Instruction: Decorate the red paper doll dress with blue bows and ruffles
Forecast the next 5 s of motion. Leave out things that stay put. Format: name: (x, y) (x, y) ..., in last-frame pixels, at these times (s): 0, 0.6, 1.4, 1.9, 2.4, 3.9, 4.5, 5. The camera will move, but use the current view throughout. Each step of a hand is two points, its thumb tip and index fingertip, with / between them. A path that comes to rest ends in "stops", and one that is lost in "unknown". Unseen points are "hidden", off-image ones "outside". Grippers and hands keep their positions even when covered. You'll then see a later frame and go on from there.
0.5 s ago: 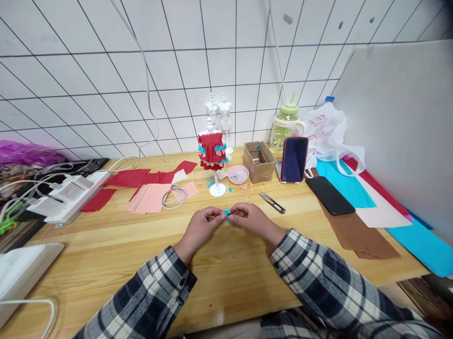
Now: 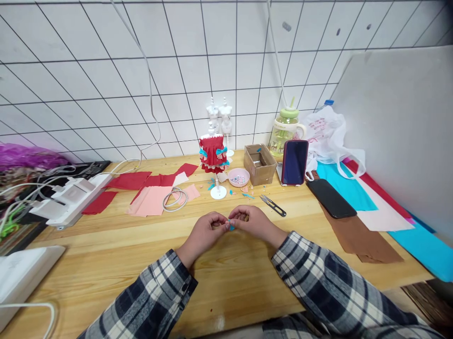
thin white tape roll: (175, 201) (177, 193) (175, 188) (221, 204) (221, 209) (219, 218) (218, 217) (177, 199)
left hand: (230, 224)/(228, 227) (186, 201)/(188, 199) (178, 195)/(177, 192) (220, 219)/(221, 212) (225, 226)/(228, 216) (221, 221)/(220, 228) (220, 220)/(220, 229) (184, 202)/(182, 198)
right hand: (229, 223)/(229, 220) (232, 225)/(234, 219) (237, 216)/(234, 209) (233, 213)/(231, 203) (228, 218)/(230, 208) (228, 220)/(227, 219) (227, 222)/(225, 224) (240, 204)/(239, 207)

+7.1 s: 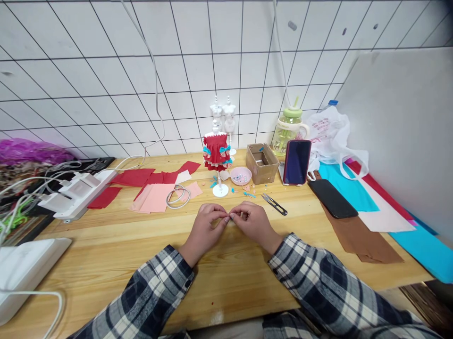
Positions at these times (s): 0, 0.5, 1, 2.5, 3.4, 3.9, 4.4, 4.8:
left hand: (229, 218)/(231, 219) (224, 217)/(225, 221) (223, 215)/(227, 219) (225, 217)/(231, 217) (225, 216)/(231, 217) (225, 217)/(231, 216) (227, 219)/(230, 219) (223, 216)/(227, 208)
right hand: (232, 215)/(230, 216) (228, 218)/(226, 218) (229, 218)/(226, 215) (269, 160)/(266, 155) (271, 165)/(271, 157) (239, 202)/(236, 202) (230, 216)/(231, 216) (236, 211)/(236, 213)

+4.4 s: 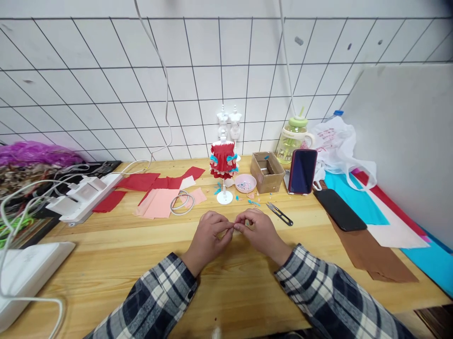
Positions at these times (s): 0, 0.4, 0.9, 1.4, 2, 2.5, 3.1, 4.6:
small blue paper bow: (240, 227) (240, 227) (240, 227) (236, 228) (236, 232) (237, 233) (236, 233) (229, 223)
left hand: (232, 228)/(235, 229) (229, 225)/(232, 216) (233, 226)/(232, 220) (232, 226)/(232, 225) (229, 232)/(233, 234) (229, 234)/(234, 237) (230, 233)/(232, 235) (233, 224)/(230, 225)
right hand: (236, 225)/(236, 225) (241, 220)/(241, 222) (242, 226)/(237, 203) (237, 226)/(238, 217) (241, 229)/(240, 234) (240, 232)/(238, 235) (239, 233)/(236, 231) (237, 222)/(238, 225)

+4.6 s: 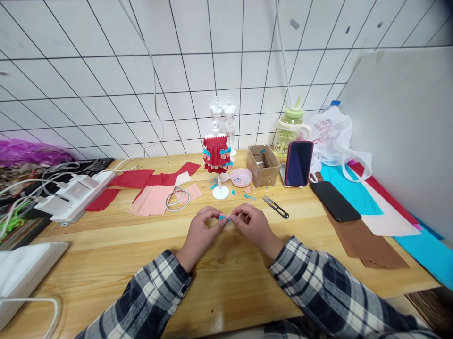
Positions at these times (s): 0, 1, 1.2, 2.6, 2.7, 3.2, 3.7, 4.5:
small blue paper bow: (223, 218) (231, 227) (231, 228) (228, 219) (225, 218) (223, 218) (223, 216) (208, 179)
left hand: (228, 219)/(225, 219) (230, 223)/(229, 227) (230, 225)/(230, 228) (225, 218)/(226, 221) (225, 218)/(225, 219) (228, 220)/(226, 223) (228, 219)/(226, 221) (206, 167)/(211, 171)
right hand: (231, 216)/(232, 219) (231, 221)/(229, 218) (231, 222)/(232, 223) (228, 215)/(231, 218) (228, 216)/(232, 218) (230, 217)/(231, 218) (227, 216)/(229, 217) (214, 175)/(215, 177)

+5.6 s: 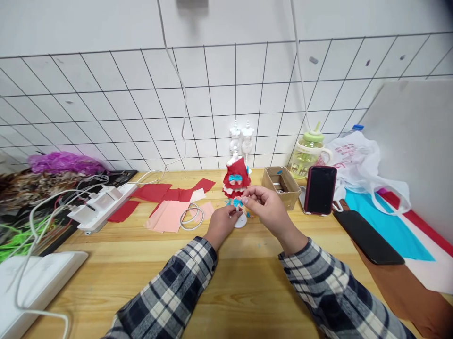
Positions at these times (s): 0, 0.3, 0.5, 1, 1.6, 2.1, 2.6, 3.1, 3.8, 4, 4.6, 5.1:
small blue paper bow: (238, 202) (241, 205) (243, 206) (247, 204) (245, 205) (244, 207) (243, 209) (237, 214) (225, 199) (226, 200) (228, 201) (232, 198)
mini mannequin with red paper dress: (237, 182) (238, 188) (238, 191) (239, 187) (235, 184) (235, 185) (234, 184) (234, 183) (233, 182) (235, 180) (232, 182) (235, 184)
left hand: (241, 212)/(242, 214) (243, 217)/(241, 216) (228, 213)/(221, 212) (241, 211)/(238, 206) (232, 197)/(236, 201) (229, 199)/(232, 202) (226, 194)/(231, 201) (227, 191)/(226, 199) (228, 203)/(228, 204) (222, 198)/(225, 205) (239, 209)/(242, 207) (241, 212)/(244, 209)
right hand: (242, 198)/(243, 200) (244, 201)/(244, 203) (247, 200)/(247, 202) (250, 199)/(251, 201) (248, 200)/(248, 202) (247, 202)/(247, 203) (247, 203)/(248, 205) (242, 208)/(242, 208) (232, 195)/(233, 198) (232, 196)/(233, 198) (235, 198)/(235, 200) (238, 195)/(239, 197)

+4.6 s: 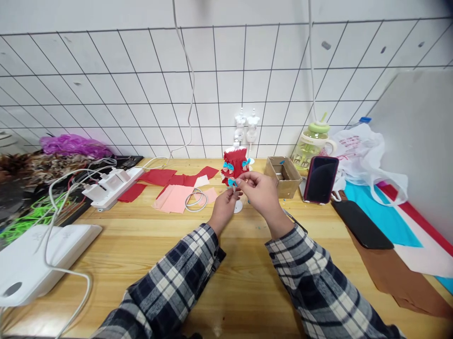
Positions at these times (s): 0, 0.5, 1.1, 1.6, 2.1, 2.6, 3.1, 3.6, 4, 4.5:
small blue paper bow: (231, 182) (236, 180) (236, 181) (238, 183) (234, 182) (224, 172) (224, 163) (226, 164) (226, 164) hidden
left hand: (241, 194)/(244, 191) (242, 196)/(245, 194) (241, 196)/(246, 195) (241, 197)/(244, 198) (240, 196)/(244, 192) (236, 191)/(237, 187) (238, 185)/(237, 179) (210, 206)/(211, 200) (219, 201)/(218, 195) (233, 185)/(234, 185)
right hand: (238, 181)/(237, 183) (241, 179)/(242, 181) (243, 183)/(245, 182) (246, 187)/(238, 179) (252, 191)/(245, 185) (274, 213)/(268, 211) (267, 214)/(261, 213) (273, 212)/(269, 210) (273, 214)/(268, 213) (271, 212)/(265, 211)

